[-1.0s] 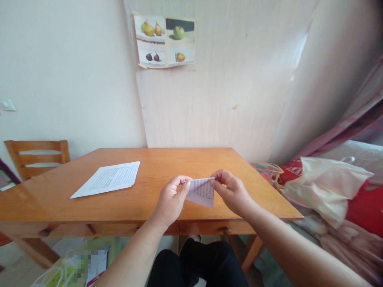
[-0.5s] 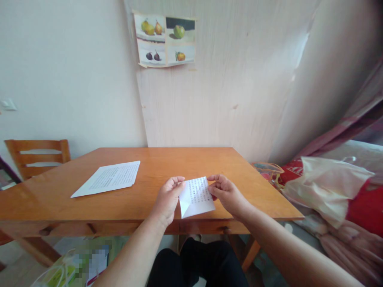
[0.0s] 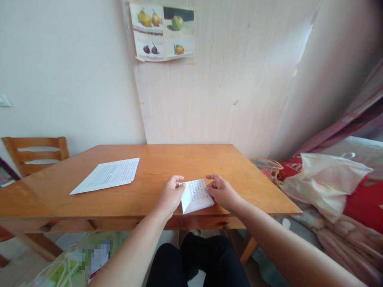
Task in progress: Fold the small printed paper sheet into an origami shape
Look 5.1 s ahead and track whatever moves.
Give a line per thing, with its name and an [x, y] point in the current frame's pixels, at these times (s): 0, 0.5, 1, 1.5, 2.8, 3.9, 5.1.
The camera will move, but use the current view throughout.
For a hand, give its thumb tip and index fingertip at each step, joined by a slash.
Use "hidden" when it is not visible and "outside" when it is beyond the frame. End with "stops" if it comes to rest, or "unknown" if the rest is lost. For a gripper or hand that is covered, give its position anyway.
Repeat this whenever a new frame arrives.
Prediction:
left hand: [188, 185]/[186, 180] [192, 197]/[197, 196] [193, 200]/[198, 196] [177, 183]/[181, 182] [190, 200]/[192, 198] [183, 202]/[188, 203] [183, 203]/[187, 202]
right hand: [206, 189]/[206, 179] [208, 188]/[203, 182] [210, 190]/[205, 192] [211, 197]/[206, 199] [215, 190]/[209, 188] [209, 205]/[203, 205] [205, 197]/[209, 202]

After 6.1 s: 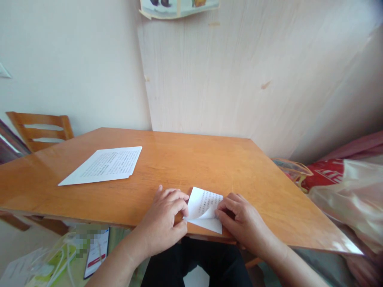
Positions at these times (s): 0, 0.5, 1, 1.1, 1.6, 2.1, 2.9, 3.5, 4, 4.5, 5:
left hand: [178, 221]/[185, 220] [182, 221]/[185, 219] [188, 216]/[185, 219] [190, 215]/[186, 218] [189, 213]/[188, 214] [188, 213]/[188, 213] [187, 213]/[186, 215] [187, 213]/[188, 213] [186, 214]/[208, 205] [200, 220]/[216, 216] [179, 224]/[201, 219]
right hand: [220, 211]/[223, 220] [220, 209]/[223, 218] [221, 211]/[225, 219] [221, 211]/[224, 218] [221, 211]/[224, 218] [221, 212]/[224, 218] [222, 212]/[224, 217] [221, 211]/[218, 212] [218, 210]/[212, 210] stops

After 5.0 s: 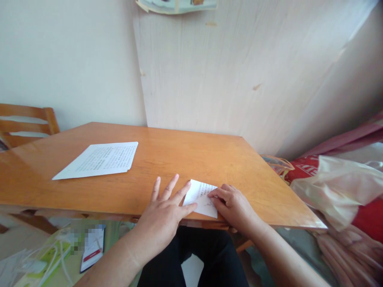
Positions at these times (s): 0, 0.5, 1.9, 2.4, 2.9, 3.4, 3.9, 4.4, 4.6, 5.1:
small folded printed paper: [201, 199] [201, 198] [202, 196] [203, 198] [200, 194] [199, 190] [197, 192] [202, 195] [205, 196] [208, 200]
left hand: [179, 212]/[199, 207] [169, 213]/[181, 211] [213, 224]/[207, 203] [208, 225]/[207, 203] [196, 201]/[199, 200] [201, 193]/[192, 187] [204, 192]/[190, 181] [186, 203]/[192, 184] [189, 208]/[201, 200] [192, 208]/[200, 207]
right hand: [215, 199]/[210, 199] [215, 199]/[209, 198] [211, 220]/[206, 200] [227, 213]/[223, 201] [241, 221]/[238, 203] [204, 219]/[200, 198] [208, 207]/[201, 197] [214, 208]/[207, 201] [213, 211]/[206, 206] [234, 225]/[219, 204]

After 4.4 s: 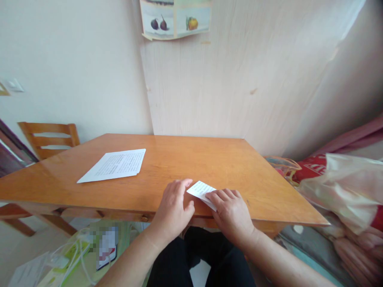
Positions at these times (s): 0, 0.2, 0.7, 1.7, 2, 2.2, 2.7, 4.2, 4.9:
small folded printed paper: [203, 194] [206, 195] [208, 198] [209, 196] [214, 200] [213, 200] [213, 199] [222, 199] [215, 206]
left hand: [188, 201]/[192, 183] [191, 205]/[202, 197] [194, 205]/[202, 204] [190, 208]/[203, 195] [201, 221]/[208, 200] [204, 222]/[208, 201] [199, 208]/[206, 198] [198, 179]/[205, 182] [209, 193]/[207, 197]
right hand: [214, 205]/[208, 200] [213, 208]/[207, 203] [233, 221]/[219, 201] [223, 209]/[222, 213] [229, 211]/[226, 212] [220, 218]/[221, 211] [224, 202]/[226, 210] [232, 195]/[228, 199] [231, 196]/[229, 182]

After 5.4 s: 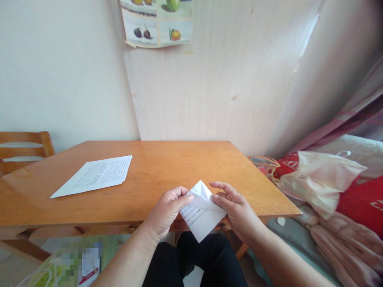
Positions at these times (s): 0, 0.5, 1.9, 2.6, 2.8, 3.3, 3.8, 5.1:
small folded printed paper: [202, 210] [199, 212] [202, 211] [201, 211] [201, 214] [200, 214] [202, 211] [198, 200]
left hand: [193, 197]/[192, 201] [195, 198]/[192, 204] [194, 201]/[194, 205] [195, 207]/[193, 206] [193, 208]/[195, 195] [190, 208]/[191, 208] [188, 203]/[189, 204] [183, 190]/[184, 188]
right hand: [213, 195]/[211, 187] [207, 205]/[200, 196] [202, 211]/[200, 200] [206, 211]/[198, 206] [207, 212]/[198, 207] [209, 213]/[204, 206] [208, 208]/[208, 201] [213, 188]/[212, 178]

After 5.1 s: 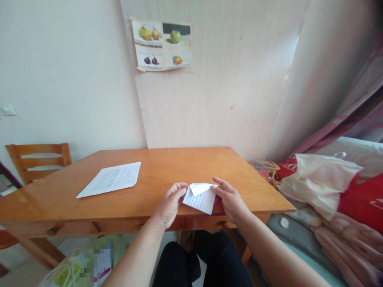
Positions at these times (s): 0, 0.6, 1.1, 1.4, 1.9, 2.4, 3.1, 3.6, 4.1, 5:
small folded printed paper: [200, 198] [200, 199] [196, 201] [194, 203] [194, 204] [193, 199] [195, 202] [197, 195] [196, 199] [199, 200]
left hand: [187, 189]/[188, 187] [195, 195]/[194, 195] [190, 190]/[188, 183] [188, 191]/[187, 188] [188, 191]/[187, 191] [188, 189]/[189, 188] [189, 189]/[191, 191] [187, 193]/[186, 188] [190, 190]/[190, 184] [189, 207]/[196, 206]
right hand: [213, 186]/[212, 179] [210, 191]/[211, 178] [207, 196]/[209, 178] [206, 193]/[205, 195] [207, 192]/[208, 199] [206, 196]/[204, 201] [206, 193]/[204, 196] [211, 186]/[211, 190] [207, 193]/[207, 189] [217, 201]/[205, 185]

